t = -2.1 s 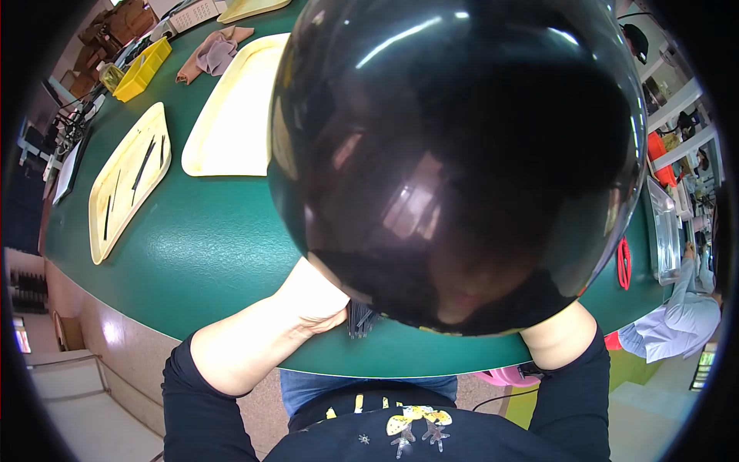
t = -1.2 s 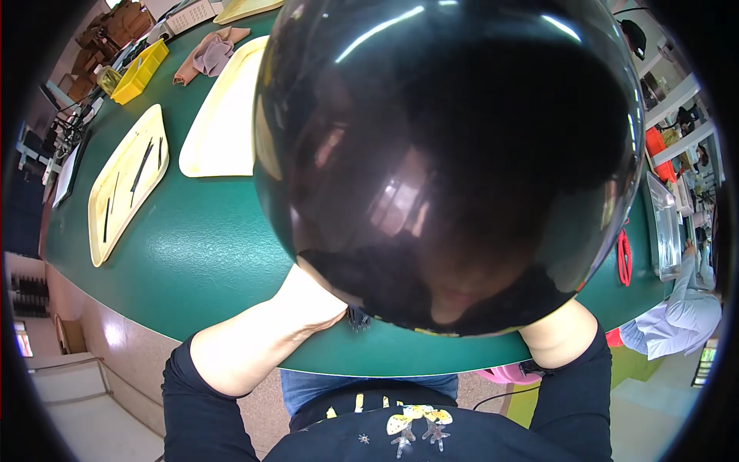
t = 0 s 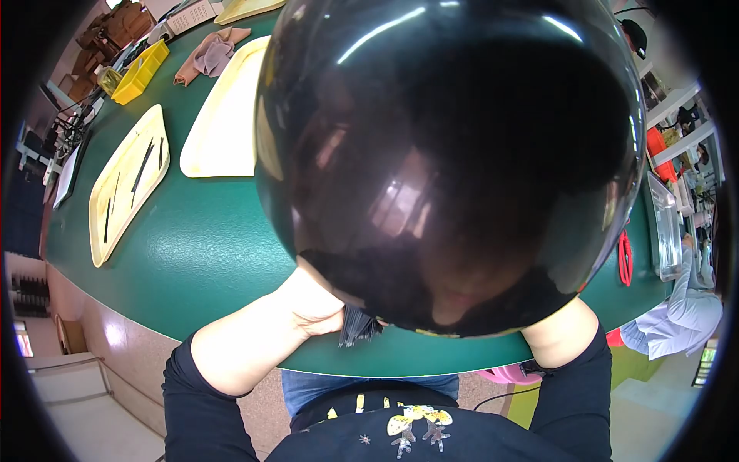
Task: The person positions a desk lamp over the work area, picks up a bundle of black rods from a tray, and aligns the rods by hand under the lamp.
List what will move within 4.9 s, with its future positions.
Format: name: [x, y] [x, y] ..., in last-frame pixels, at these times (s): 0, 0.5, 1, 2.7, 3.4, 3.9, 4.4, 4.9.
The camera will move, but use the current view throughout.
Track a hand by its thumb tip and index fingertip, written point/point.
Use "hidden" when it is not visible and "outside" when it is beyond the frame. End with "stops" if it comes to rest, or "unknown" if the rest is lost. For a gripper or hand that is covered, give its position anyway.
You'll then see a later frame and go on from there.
bundle of thin black rods: [359, 322] [362, 320] [367, 326] [356, 315] hidden hidden [350, 302] [349, 302]
left hand: [383, 265]/[401, 257] [383, 262]/[397, 251] [405, 275]/[421, 276] [387, 254]/[395, 251] unknown

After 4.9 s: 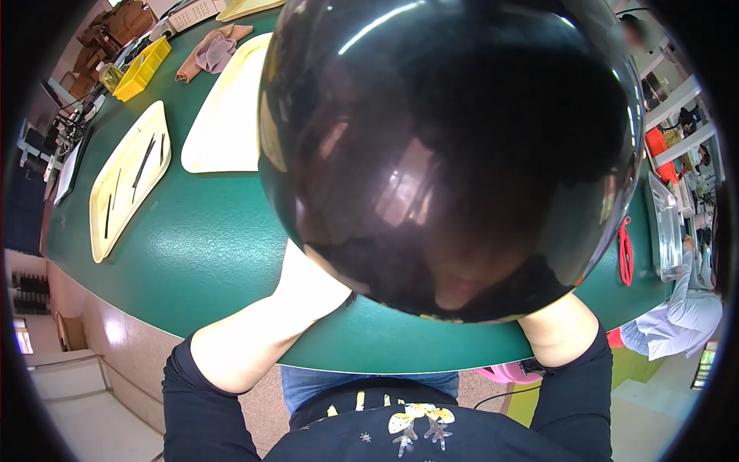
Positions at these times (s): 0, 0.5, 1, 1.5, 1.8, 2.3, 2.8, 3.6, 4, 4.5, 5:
bundle of thin black rods: [350, 298] [354, 304] [357, 316] [360, 312] [361, 311] [360, 307] [362, 308] [394, 307] [368, 314] stops
left hand: [380, 246]/[386, 234] [387, 235]/[398, 224] [385, 256]/[399, 255] [387, 250]/[400, 241] [382, 248]/[392, 238] [382, 243]/[394, 242] [401, 243]/[404, 243] [420, 313]/[423, 297] [399, 307]/[400, 278] [396, 276]/[402, 263] [389, 254]/[402, 260]
right hand: [461, 209]/[419, 188] [482, 236]/[441, 204] [435, 270]/[417, 250] [441, 248]/[445, 167] [443, 240]/[456, 159] [433, 250]/[456, 161] [459, 247]/[456, 165] [423, 290]/[400, 227] [437, 289]/[422, 219] [457, 291]/[419, 214] unknown

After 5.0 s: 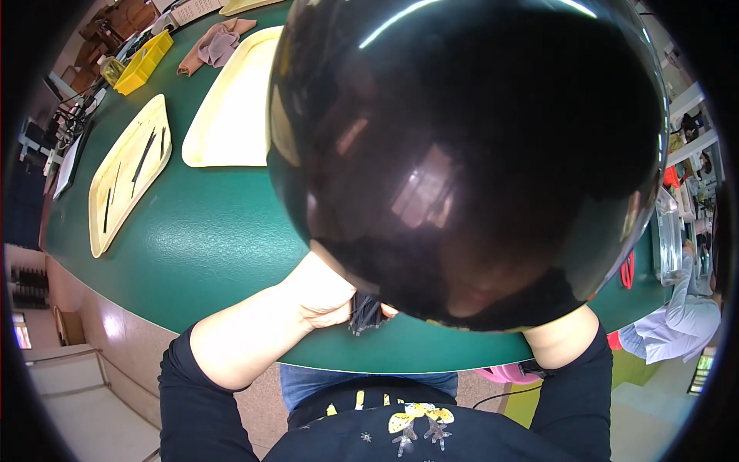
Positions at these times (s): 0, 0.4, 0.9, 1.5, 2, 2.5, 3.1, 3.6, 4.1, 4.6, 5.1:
bundle of thin black rods: [366, 311] [363, 303] [359, 296] [363, 305] [376, 311] [370, 306] [366, 316] [370, 307] [371, 308] [374, 312] [374, 306]
left hand: [394, 254]/[406, 259] [389, 272]/[400, 268] [357, 303]/[363, 275] [349, 263]/[365, 246] [402, 248]/[415, 238] [408, 264]/[423, 261] [401, 257]/[415, 257] [411, 256]/[416, 245] [408, 255]/[413, 247] [403, 259]/[412, 254] [409, 250]/[415, 242]

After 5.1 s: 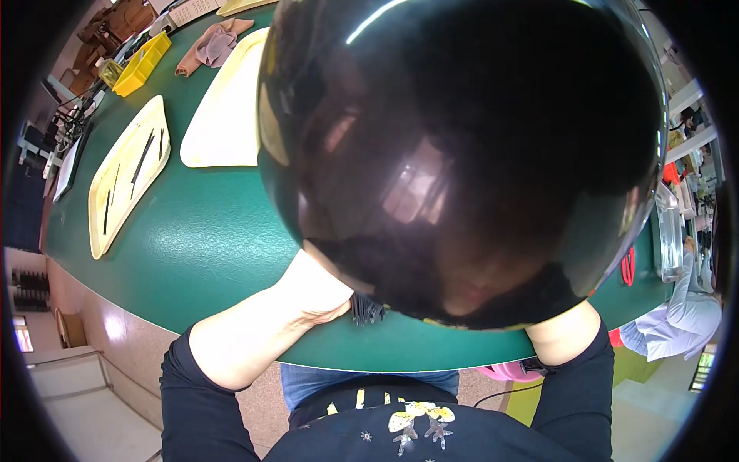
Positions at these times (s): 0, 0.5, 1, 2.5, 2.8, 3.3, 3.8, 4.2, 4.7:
bundle of thin black rods: [367, 308] [367, 305] [362, 305] [368, 311] [364, 308] [364, 305] [353, 294] [337, 280] [329, 255]
left hand: [401, 252]/[408, 243] [390, 245]/[406, 243] [386, 242]/[405, 246] [399, 253]/[410, 252] [394, 236]/[401, 241] [399, 248]/[402, 241] [390, 301]/[395, 300] [386, 290]/[383, 300] [386, 259]/[379, 269]
right hand: [483, 207]/[440, 196] [471, 201]/[429, 193] [469, 195]/[428, 190] [468, 188]/[431, 186] [468, 190]/[431, 188] [468, 218]/[442, 215] [466, 222]/[445, 180] [414, 248]/[402, 195] [412, 275]/[380, 257]

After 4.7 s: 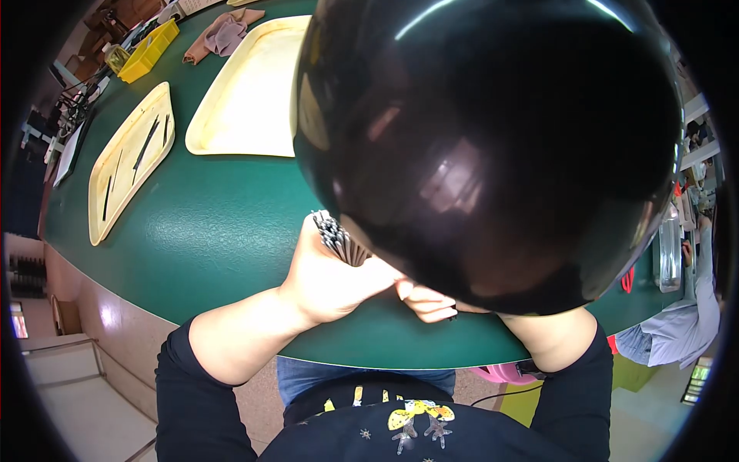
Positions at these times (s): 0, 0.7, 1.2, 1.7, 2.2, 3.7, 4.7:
bundle of thin black rods: [344, 243] [343, 221] [349, 235] [340, 227] [411, 318] [375, 275] [375, 273]
left hand: [401, 249]/[394, 259] [391, 249]/[381, 261] [405, 261]/[402, 261] [395, 236]/[388, 254] [440, 322]/[440, 319] [409, 261]/[415, 263] [413, 262]/[419, 263]
right hand: [424, 267]/[392, 249] [408, 271]/[396, 301] [404, 279]/[396, 302] [472, 242]/[421, 225] [543, 154]/[554, 133] [470, 252]/[474, 181] [444, 279]/[446, 206]

